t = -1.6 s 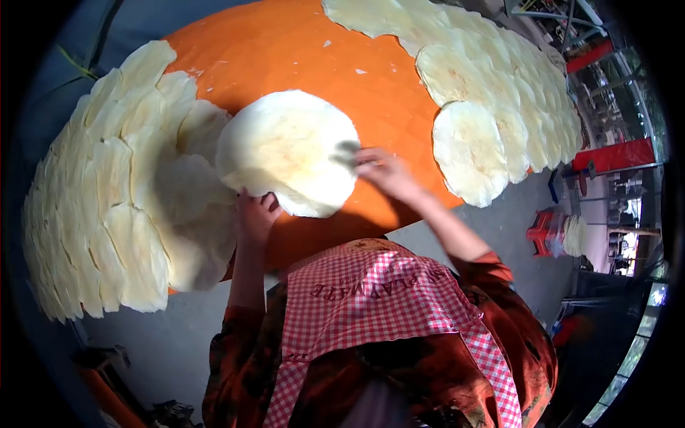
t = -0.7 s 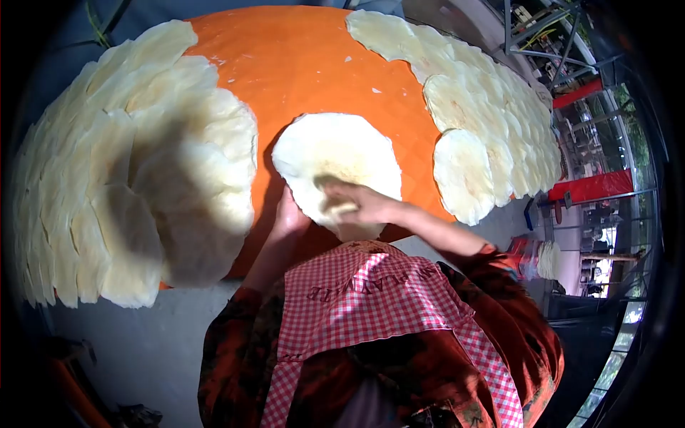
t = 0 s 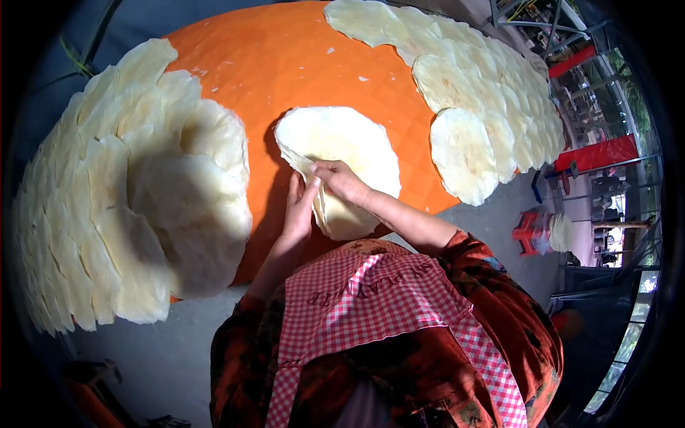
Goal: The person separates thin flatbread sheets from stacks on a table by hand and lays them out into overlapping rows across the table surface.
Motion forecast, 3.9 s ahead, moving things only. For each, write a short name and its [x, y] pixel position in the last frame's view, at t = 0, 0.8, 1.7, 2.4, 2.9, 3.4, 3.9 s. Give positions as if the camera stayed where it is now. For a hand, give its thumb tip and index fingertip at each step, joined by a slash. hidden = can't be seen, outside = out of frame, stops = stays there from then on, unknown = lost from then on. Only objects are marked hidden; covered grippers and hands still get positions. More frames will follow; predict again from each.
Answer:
thin round flatbread sheet: [340, 166] [410, 107] [334, 166] [373, 60] [314, 153] [309, 159] [303, 158]
thin round flatbread sheet: hidden [315, 170] [302, 173] [310, 172] [305, 182] [302, 181] hidden
left hand: [306, 178]/[305, 167] [266, 194]/[265, 182] [272, 186]/[276, 180] [267, 205]/[265, 192] [267, 209]/[268, 196] stops
right hand: [314, 168]/[309, 174] [451, 73]/[448, 74] [331, 140]/[334, 140] [365, 122]/[356, 114] [311, 188]/[306, 185] [304, 207]/[292, 185] [274, 208]/[275, 188]

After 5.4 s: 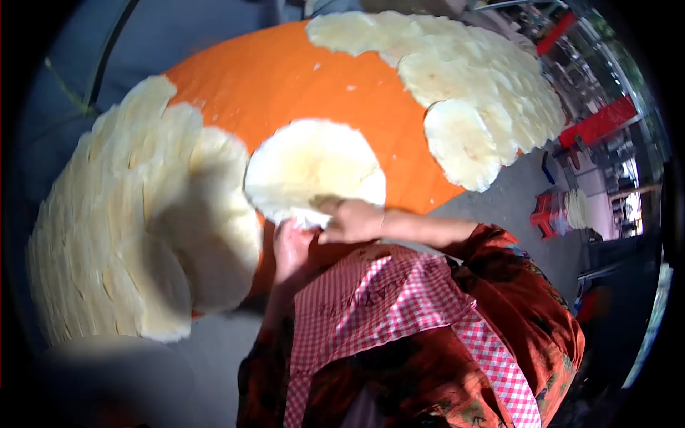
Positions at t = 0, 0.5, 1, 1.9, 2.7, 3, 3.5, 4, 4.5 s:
thin round flatbread sheet: [316, 171] [285, 107] [311, 128] [361, 62] [375, 63] stops
left hand: [293, 220]/[298, 209] [276, 200]/[282, 199] [296, 187]/[292, 186] [299, 185]/[293, 185] [301, 190]/[297, 191] [296, 204]/[295, 203] unknown
right hand: [325, 227]/[314, 203] [325, 68]/[310, 60] [346, 93]/[340, 90] [402, 62]/[401, 61] [404, 189]/[403, 182] [394, 200]/[396, 195] [482, 246]/[499, 207] [618, 310]/[639, 305] [628, 310]/[646, 302]

